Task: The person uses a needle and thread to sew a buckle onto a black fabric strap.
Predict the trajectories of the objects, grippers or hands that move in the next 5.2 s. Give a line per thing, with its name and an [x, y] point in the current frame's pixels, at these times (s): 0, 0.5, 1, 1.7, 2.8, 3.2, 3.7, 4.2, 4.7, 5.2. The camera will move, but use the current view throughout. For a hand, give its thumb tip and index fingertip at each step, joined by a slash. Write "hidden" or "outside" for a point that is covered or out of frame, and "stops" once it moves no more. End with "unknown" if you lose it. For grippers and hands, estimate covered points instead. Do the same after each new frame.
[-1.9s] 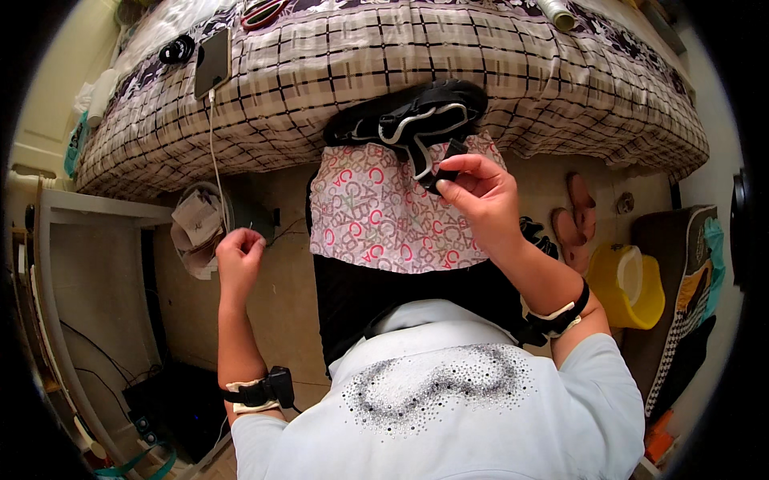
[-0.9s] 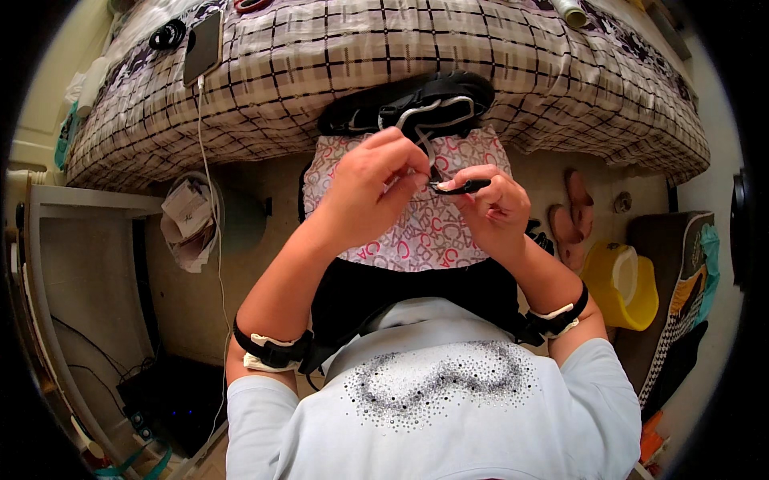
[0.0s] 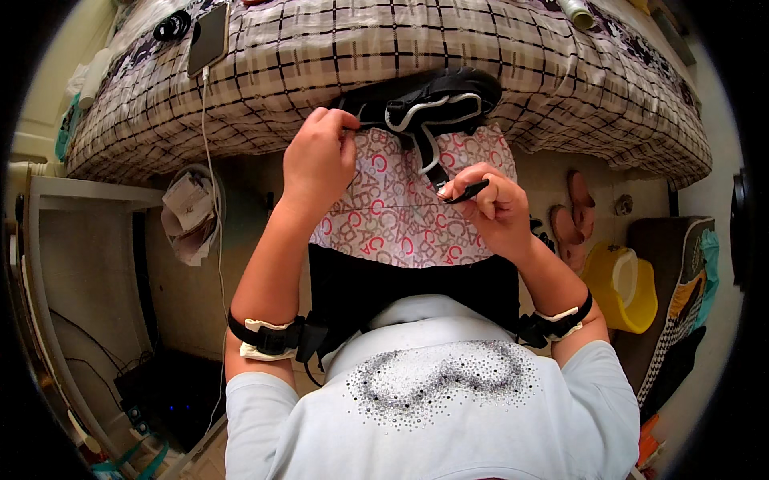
sewing needle with black thread: [358, 121] [413, 211] [433, 185] [433, 127] [277, 231] [287, 216] [445, 208] [448, 216] [443, 211] [445, 207]
left hand: [350, 135]/[350, 125] [405, 223]/[405, 210] [413, 191]/[417, 181] [423, 157]/[428, 149] [263, 232]/[275, 231] [291, 224]/[293, 222] [437, 222]/[437, 207] [440, 214]/[437, 216] [438, 216]/[434, 221] [438, 216]/[432, 220]
right hand: [455, 204]/[490, 214] [457, 205]/[491, 211] [455, 207]/[491, 211] [452, 212]/[486, 210] [454, 214]/[491, 218] [460, 199]/[499, 210] [473, 207]/[493, 225] [461, 227]/[478, 236] [482, 222]/[499, 189] [462, 204]/[459, 196]

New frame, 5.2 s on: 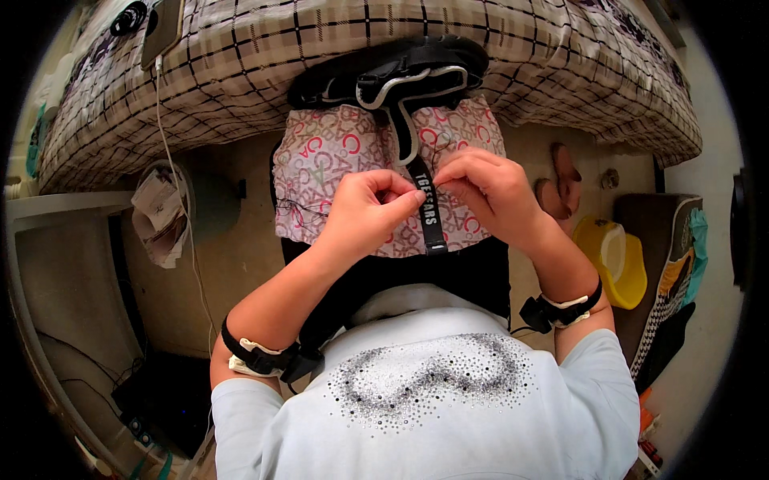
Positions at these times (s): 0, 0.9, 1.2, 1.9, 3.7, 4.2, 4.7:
sewing needle with black thread: [428, 190] [430, 167] [441, 159] [439, 168] [458, 166] [452, 158] [453, 156]
left hand: [420, 199]/[414, 203] [405, 190]/[393, 177] [432, 177]/[428, 169] [433, 177]/[428, 173] [449, 165]/[446, 168] [450, 156]/[449, 156] [445, 161]/[443, 157]
right hand: [447, 186]/[443, 177] [458, 161]/[451, 160] [453, 156]/[448, 142] [451, 176]/[459, 165] [475, 171]/[477, 181] [461, 165]/[481, 174] [465, 155]/[488, 163]

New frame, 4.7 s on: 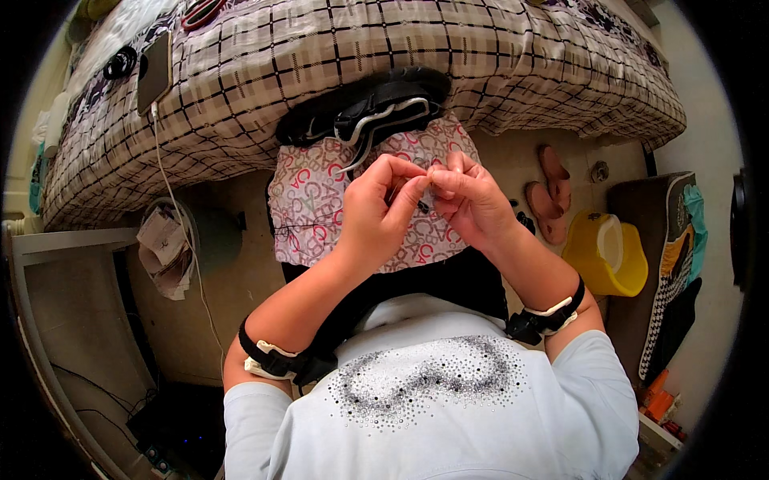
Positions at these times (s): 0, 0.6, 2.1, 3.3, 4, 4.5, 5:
sewing needle with black thread: [429, 176] [431, 184] [311, 196] [198, 256] [385, 228] [326, 242] [337, 251]
left hand: [421, 182]/[420, 178] [416, 194]/[418, 194] [300, 201]/[304, 189] [203, 262]/[193, 247] [375, 231]/[375, 225] [315, 246]/[319, 241] [325, 256]/[326, 254]
right hand: [439, 174]/[462, 178] [464, 146]/[484, 153] [420, 212]/[418, 204] [449, 216]/[438, 212] [448, 216]/[435, 213] [440, 225]/[413, 206] [401, 210]/[375, 200]

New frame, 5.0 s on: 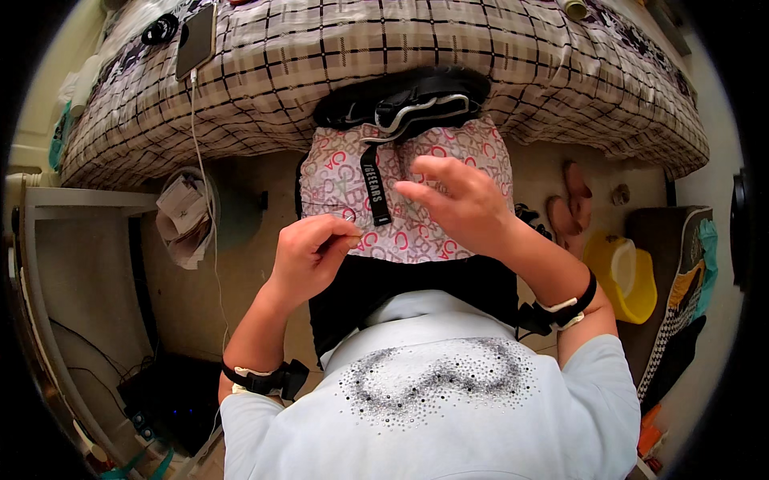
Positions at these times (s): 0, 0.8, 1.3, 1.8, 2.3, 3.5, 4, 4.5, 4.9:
sewing needle with black thread: [363, 235] [316, 230] [351, 208] [426, 174] [462, 165] [415, 180] [430, 187] stops
left hand: [350, 238]/[351, 236] [307, 228]/[309, 228] [336, 206]/[344, 206] [398, 170]/[407, 161] [442, 176]/[453, 167] [404, 188]/[404, 188] [410, 202]/[423, 188] stops
right hand: [430, 202]/[407, 188] [417, 156]/[411, 151] [472, 163]/[461, 154] [488, 162]/[483, 156] [493, 163]/[488, 159] [458, 188]/[454, 183] [461, 186]/[456, 181] [462, 186]/[456, 183] [463, 187]/[462, 181]

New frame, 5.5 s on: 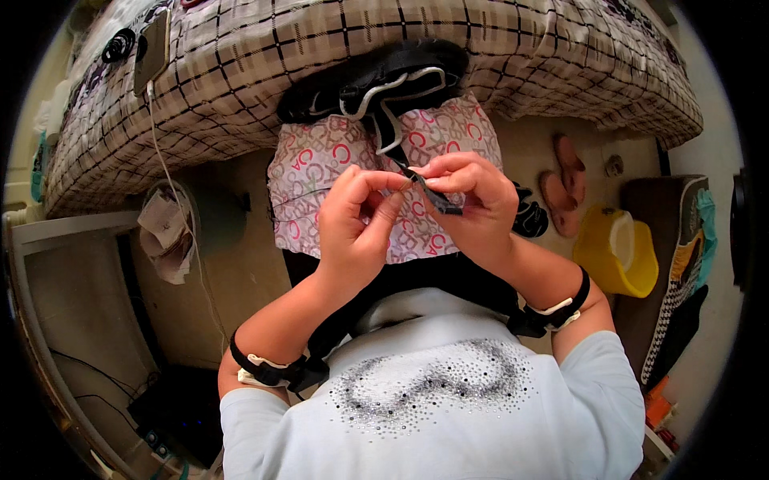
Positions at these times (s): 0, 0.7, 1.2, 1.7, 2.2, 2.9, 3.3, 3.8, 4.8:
sewing needle with black thread: [413, 180] [404, 199] [406, 211] [410, 196] [92, 150] [407, 204] [407, 203] hidden hidden
left hand: [400, 197]/[403, 189] [403, 203]/[398, 199] [390, 216]/[383, 179] [398, 202]/[397, 197] [99, 174]/[105, 154] [367, 211]/[392, 199] [368, 211]/[392, 198] unknown
right hand: [421, 194]/[432, 185] [422, 217]/[425, 209] [424, 229]/[426, 222] [425, 225]/[429, 219] [431, 232]/[433, 225] [436, 234]/[432, 223] [435, 220]/[434, 224] stops

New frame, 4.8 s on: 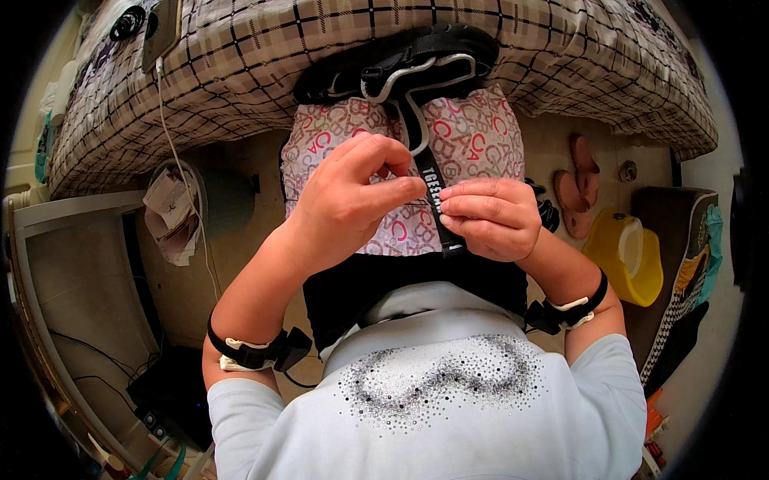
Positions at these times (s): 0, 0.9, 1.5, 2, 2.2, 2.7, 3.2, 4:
sewing needle with black thread: hidden [424, 159] [416, 150] [407, 146] [414, 148] [418, 142] [425, 136] [445, 280]
right hand: [455, 215]/[453, 218] [442, 168]/[447, 161] [434, 127]/[445, 129] [434, 134]/[434, 124] [432, 142]/[433, 125] [434, 138]/[432, 123] [437, 137]/[435, 122] [451, 172]/[477, 168]

